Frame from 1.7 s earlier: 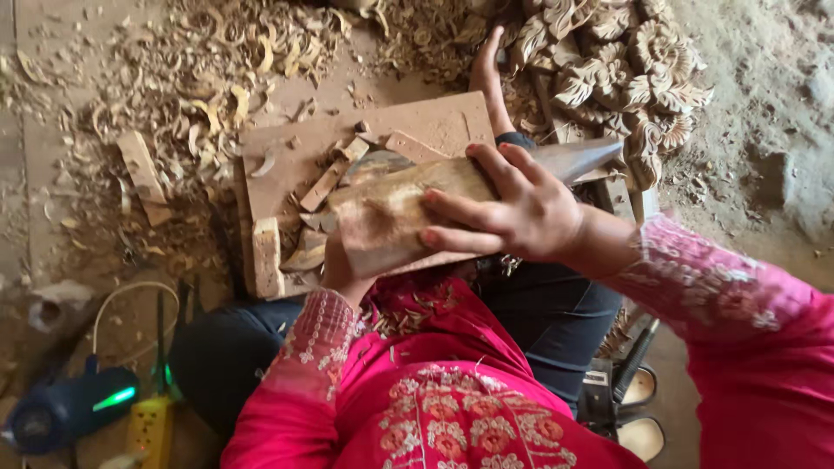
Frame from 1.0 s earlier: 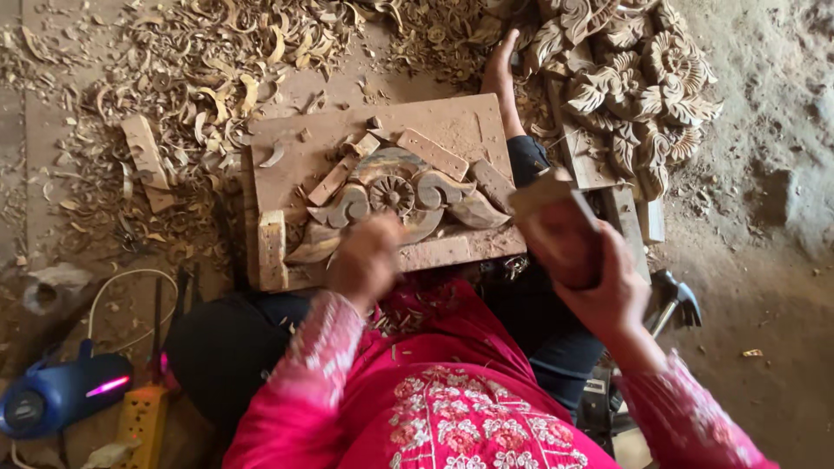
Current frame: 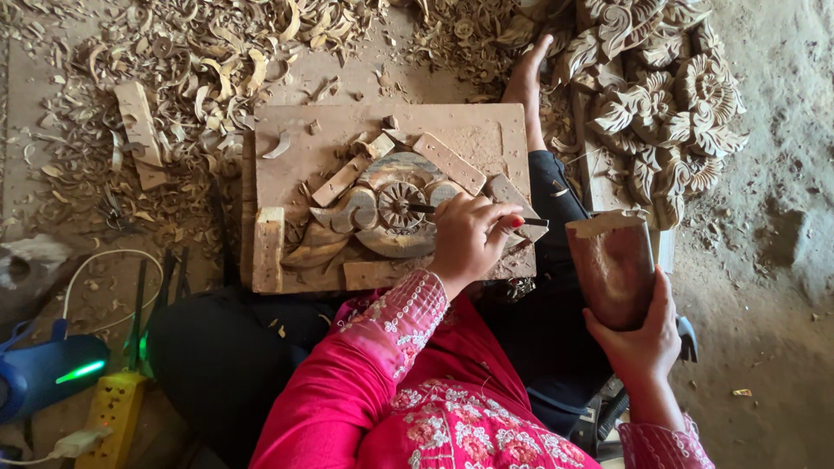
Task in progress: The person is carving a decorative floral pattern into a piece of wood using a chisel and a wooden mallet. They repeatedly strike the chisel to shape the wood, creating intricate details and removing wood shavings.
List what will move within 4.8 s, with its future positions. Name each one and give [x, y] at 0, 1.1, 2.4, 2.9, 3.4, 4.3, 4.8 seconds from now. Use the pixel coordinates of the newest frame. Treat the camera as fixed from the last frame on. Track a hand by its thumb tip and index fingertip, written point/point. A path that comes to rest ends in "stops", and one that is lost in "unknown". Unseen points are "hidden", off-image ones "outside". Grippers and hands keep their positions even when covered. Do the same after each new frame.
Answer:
wooden block mallet: [612, 271] [646, 263] [598, 208] [631, 177] [558, 197] [572, 194] [574, 193]
thin metal chisel: [480, 215] [478, 215] [465, 201] [465, 202] [449, 200] [341, 198] [341, 199]
left hand: [521, 221]/[517, 212] [520, 218]/[510, 220] [503, 198]/[490, 204] [499, 199]/[488, 206] [492, 193]/[473, 214] [368, 198]/[365, 199] [367, 197]/[360, 195]
right hand: [588, 314]/[664, 269] [603, 310]/[705, 251] [557, 276]/[631, 179] [582, 260]/[697, 161] [548, 265]/[623, 145] [551, 259]/[624, 157] [549, 262]/[626, 160]

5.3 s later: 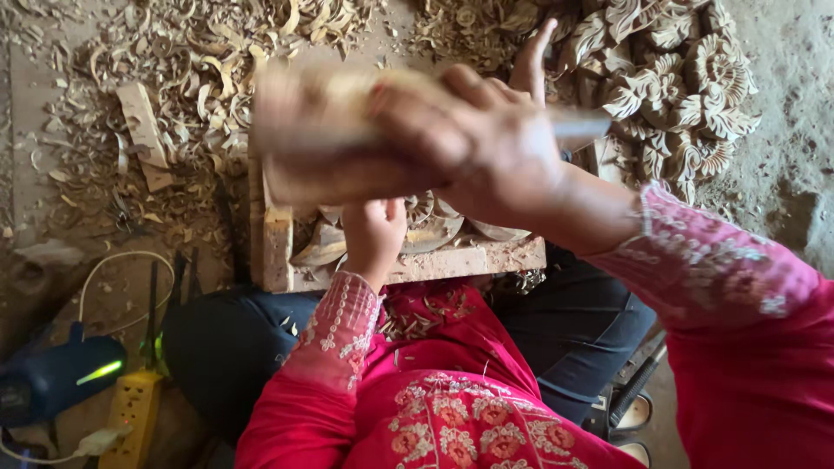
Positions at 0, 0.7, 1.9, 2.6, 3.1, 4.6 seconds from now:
wooden block mallet: [384, 137] [430, 109] [503, 225] [507, 76] [498, 100] [504, 243]
thin metal chisel: hidden hidden [386, 129] [417, 134] [414, 161] [406, 265]
left hand: [395, 188]/[393, 183] [401, 180]/[391, 168] [406, 167]/[401, 161] [419, 170]/[412, 167] [418, 171]/[412, 171] [414, 239]/[413, 234]
right hand: [410, 165]/[383, 105] [461, 151]/[432, 65] [509, 280]/[540, 209] [519, 116]/[555, 18] [509, 136]/[545, 61] [505, 294]/[544, 224]

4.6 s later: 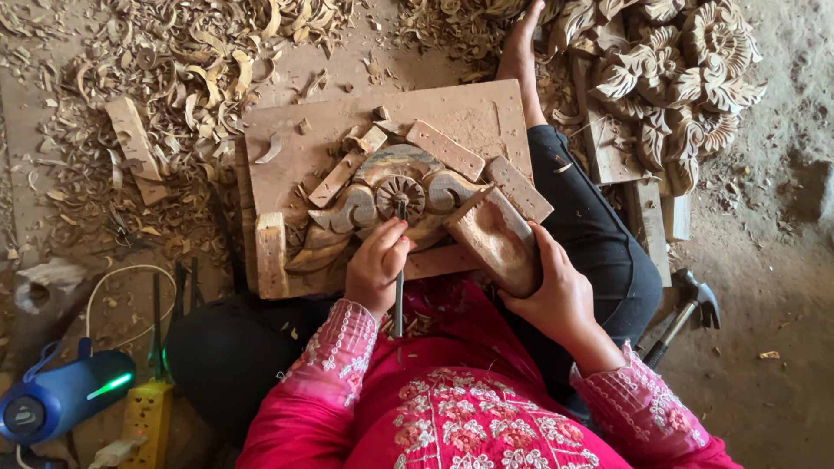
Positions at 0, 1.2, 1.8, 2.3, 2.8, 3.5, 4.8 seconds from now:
wooden block mallet: [498, 242] [434, 339] [511, 302] [533, 266] [463, 158] [533, 201] [516, 261]
thin metal chisel: [400, 271] [392, 248] [359, 210] [369, 185] [352, 203] [326, 231] hidden
left hand: [407, 244]/[405, 240] [398, 219]/[401, 221] [390, 198]/[381, 203] [392, 188]/[384, 193] [404, 167]/[373, 134] [341, 209]/[339, 203] [180, 330]/[179, 315]
right hand: [502, 293]/[537, 222] [456, 402]/[411, 376] [518, 349]/[528, 287] [541, 315]/[581, 253] [491, 184]/[498, 164] [544, 235]/[582, 179] [509, 307]/[554, 241]

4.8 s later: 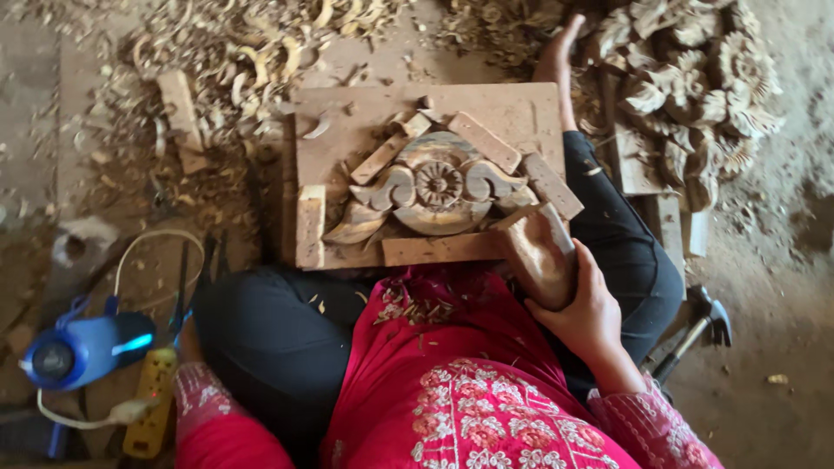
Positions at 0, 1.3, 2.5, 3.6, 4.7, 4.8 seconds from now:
wooden block mallet: [538, 255] [578, 235] [584, 262] [553, 251] [568, 256] [566, 256]
thin metal chisel: hidden hidden hidden [368, 216] [500, 190] [493, 192]
left hand: [197, 297]/[198, 282] [212, 284]/[202, 270] [191, 197]/[187, 194] [392, 213]/[391, 203] [531, 187]/[526, 196] [520, 192]/[517, 198]
right hand: [527, 299]/[577, 238] [556, 273]/[613, 218] [566, 308]/[631, 245] [543, 299]/[598, 240] [550, 302]/[607, 241] [552, 298]/[610, 232]

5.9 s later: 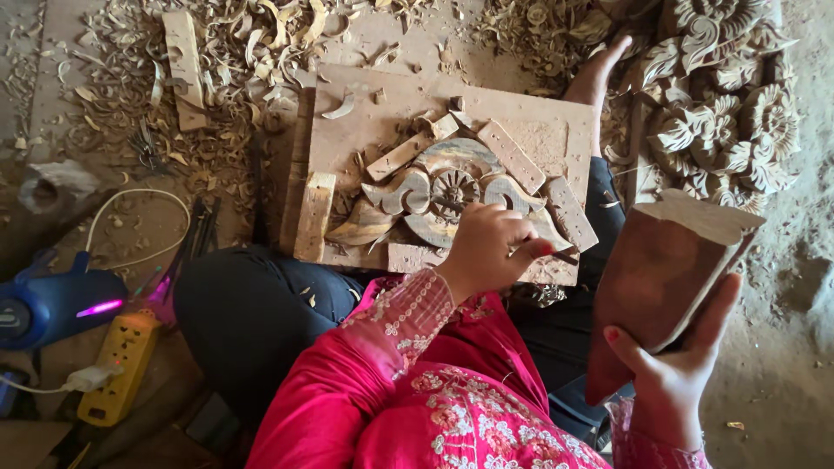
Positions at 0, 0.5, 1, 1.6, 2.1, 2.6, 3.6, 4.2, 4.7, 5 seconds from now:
wooden block mallet: [658, 287] [722, 289] [735, 307] [638, 229] [614, 241] [616, 180] [612, 171] [717, 218] [556, 198] [568, 234]
thin metal chisel: [511, 238] [512, 217] [517, 211] [443, 177] [357, 155] [388, 109] [417, 141] [437, 155] [433, 182] [443, 186]
left hand: [553, 248]/[523, 247] [558, 224]/[535, 237] [545, 212]/[508, 234] [428, 171]/[437, 187] [396, 166]/[383, 164] [412, 147]/[404, 143] [427, 164]/[427, 160] [437, 172]/[435, 171] [418, 170]/[422, 167] [430, 184]/[439, 178]
right hand: [612, 339]/[728, 281] [653, 347]/[798, 289] [642, 334]/[769, 273] [589, 288]/[696, 198] [575, 288]/[670, 212] [575, 254]/[691, 155] [575, 237]/[678, 157] [635, 310]/[814, 220] [546, 294]/[627, 190] [555, 299]/[619, 214]

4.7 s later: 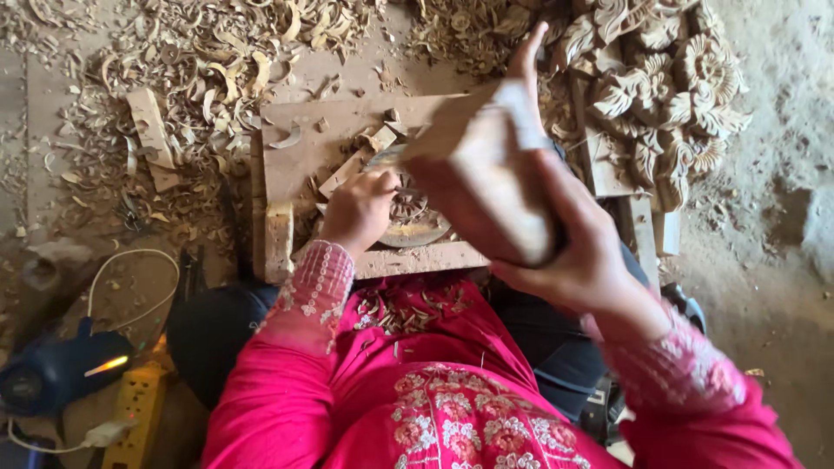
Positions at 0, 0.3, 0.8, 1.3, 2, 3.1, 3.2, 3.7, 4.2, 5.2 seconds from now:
wooden block mallet: [489, 180] [521, 212] [507, 228] [508, 228] [635, 186] [549, 211] [558, 210] [452, 138] [547, 189] [572, 200]
thin metal chisel: [401, 190] [408, 192] [323, 181] [351, 176] [402, 168] [357, 167] [360, 160] [380, 153] [333, 126] [380, 139]
left hand: [386, 182]/[388, 178] [397, 192]/[402, 186] [357, 176]/[348, 176] [382, 172]/[370, 172] [398, 168]/[390, 173] [374, 173]/[368, 174] [377, 172]/[370, 172] [400, 172]/[401, 169] [360, 143]/[356, 147] [401, 159]/[393, 159]
right hand: [502, 271]/[546, 159] [524, 277]/[562, 184] [507, 281]/[540, 205] [507, 281]/[541, 205] [509, 287]/[511, 174] [546, 281]/[595, 181] [549, 283]/[608, 177] [481, 235]/[496, 112] [539, 260]/[593, 157] [557, 267]/[624, 171]

